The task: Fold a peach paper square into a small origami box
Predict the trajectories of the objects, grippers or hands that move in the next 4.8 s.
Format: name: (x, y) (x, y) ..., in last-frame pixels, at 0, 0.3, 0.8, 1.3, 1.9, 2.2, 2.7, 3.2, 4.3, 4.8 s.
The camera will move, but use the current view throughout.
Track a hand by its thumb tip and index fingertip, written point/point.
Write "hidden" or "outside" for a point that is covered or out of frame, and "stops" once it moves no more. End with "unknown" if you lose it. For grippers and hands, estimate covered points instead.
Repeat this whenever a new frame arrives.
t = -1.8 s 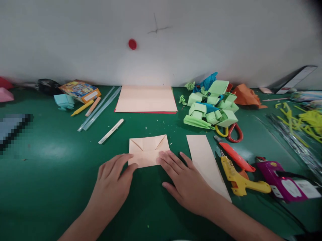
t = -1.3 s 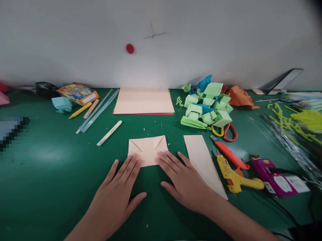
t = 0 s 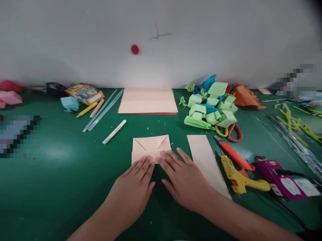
peach origami paper: (151, 150) (151, 150) (151, 149) (150, 152) (151, 156) (152, 157) (152, 158) (152, 158) (154, 159) (147, 161)
left hand: (154, 181)/(156, 164) (150, 187)/(154, 163) (143, 159)/(142, 166) (145, 154)/(144, 141) (144, 154)/(143, 152) (143, 163)/(149, 152) (140, 167)/(153, 157) (146, 174)/(155, 156) (143, 175)/(151, 158) (145, 181)/(150, 158)
right hand: (163, 180)/(156, 159) (162, 181)/(157, 161) (164, 165)/(164, 161) (160, 144)/(156, 139) (162, 151)/(153, 152) (164, 163)/(152, 161) (160, 170)/(150, 163) (154, 168)/(151, 161) (174, 169)/(165, 160) (154, 190)/(146, 161)

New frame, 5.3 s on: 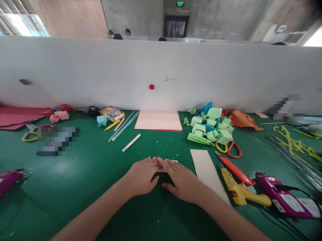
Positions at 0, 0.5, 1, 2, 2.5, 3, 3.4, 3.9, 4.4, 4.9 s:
peach origami paper: (159, 166) (161, 164) (165, 164) (165, 149) (164, 151) (163, 153) stops
left hand: (156, 177)/(165, 167) (144, 175)/(153, 165) (160, 170)/(162, 163) (160, 157)/(162, 159) (156, 163)/(163, 160) (154, 163)/(163, 161) (154, 168)/(162, 158) (155, 160)/(159, 159) (153, 154)/(157, 158) (140, 151)/(142, 157)
right hand: (165, 185)/(159, 160) (176, 173)/(167, 156) (174, 169)/(166, 163) (177, 146)/(173, 140) (178, 150)/(168, 150) (174, 154)/(163, 152) (176, 156)/(162, 151) (176, 158)/(162, 150) (165, 151)/(167, 151) (175, 147)/(174, 143)

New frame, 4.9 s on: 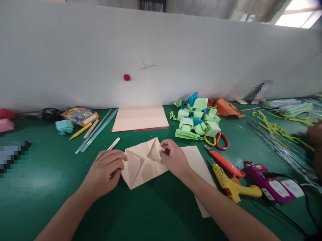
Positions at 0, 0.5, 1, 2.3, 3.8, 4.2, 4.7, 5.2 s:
peach origami paper: (146, 161) (145, 164) (145, 162) (151, 154) (147, 159) (152, 177) (146, 181) (136, 180)
left hand: (117, 165)/(120, 172) (116, 177)/(126, 173) (136, 182)/(141, 172) (135, 155)/(141, 147) (118, 166)/(123, 149) (127, 173)/(130, 162) (130, 182)/(133, 180) (120, 175)/(130, 173)
right hand: (162, 150)/(160, 145) (175, 157)/(169, 155) (160, 182)/(160, 164) (166, 152)/(163, 149) (165, 171)/(159, 157) (167, 166)/(164, 154) (171, 184)/(154, 190) (159, 180)/(151, 180)

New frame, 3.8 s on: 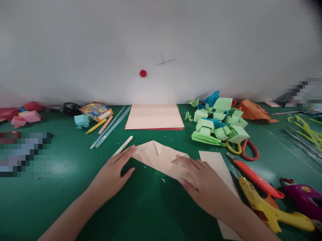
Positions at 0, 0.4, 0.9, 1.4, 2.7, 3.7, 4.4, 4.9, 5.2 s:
peach origami paper: (161, 160) (167, 181) (160, 185) (150, 182) (160, 171) (157, 168) (156, 163) (156, 159) (156, 169)
left hand: (131, 165)/(136, 147) (141, 174)/(144, 162) (143, 184)/(147, 182) (135, 176)/(144, 175) (141, 190)/(152, 183) (142, 182)/(155, 176) (154, 195)/(162, 171) (147, 180)/(155, 166) (149, 185)/(155, 172)
right hand: (182, 177)/(175, 159) (185, 171)/(180, 157) (189, 193)/(170, 197) (175, 187)/(165, 185) (179, 171)/(175, 172) (173, 166)/(168, 166) (170, 178)/(164, 168) (171, 184)/(163, 166) (173, 185)/(166, 185)

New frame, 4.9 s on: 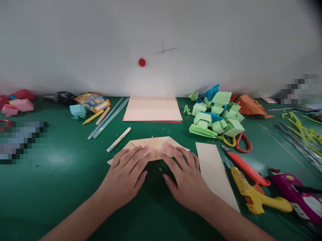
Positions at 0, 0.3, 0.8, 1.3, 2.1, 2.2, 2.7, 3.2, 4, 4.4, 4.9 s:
peach origami paper: (153, 149) (153, 159) (152, 157) (152, 155) (151, 155) (151, 155) (151, 156) (160, 157) (173, 173) (176, 177) (178, 180)
left hand: (144, 169)/(152, 156) (146, 174)/(152, 162) (138, 170)/(146, 167) (134, 157)/(130, 159) (158, 190)/(159, 159) (157, 191)/(159, 159) (127, 184)/(123, 157) (126, 169)/(136, 168) (150, 131)/(147, 123) (151, 142)/(141, 128) (165, 145)/(160, 141)
right hand: (167, 173)/(160, 156) (169, 173)/(163, 173) (168, 165)/(167, 170) (172, 155)/(169, 152) (157, 184)/(152, 161) (157, 187)/(154, 160) (174, 191)/(170, 163) (191, 168)/(183, 155) (179, 150)/(176, 145) (186, 155)/(178, 154) (185, 158)/(176, 158)

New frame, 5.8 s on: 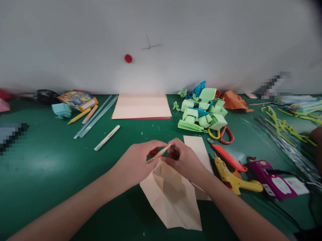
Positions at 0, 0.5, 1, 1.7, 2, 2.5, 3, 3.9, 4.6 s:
peach origami paper: (167, 187) (167, 184) (167, 180) (166, 182) (166, 183) (160, 186) (164, 187) (163, 187) (161, 188)
left hand: (159, 158)/(169, 149) (156, 154)/(159, 136) (155, 148)/(155, 150) (159, 152)/(154, 156) (160, 153)/(155, 157) (162, 158)/(160, 159) (159, 157)/(161, 159) (164, 159)/(159, 154) (160, 156)/(160, 154)
right hand: (164, 158)/(167, 152) (167, 156)/(169, 159) (171, 150)/(173, 154) (169, 154)/(173, 157) (170, 153)/(174, 157) (168, 159)/(167, 161) (172, 160)/(167, 160) (164, 160)/(165, 160) (168, 157)/(168, 161)

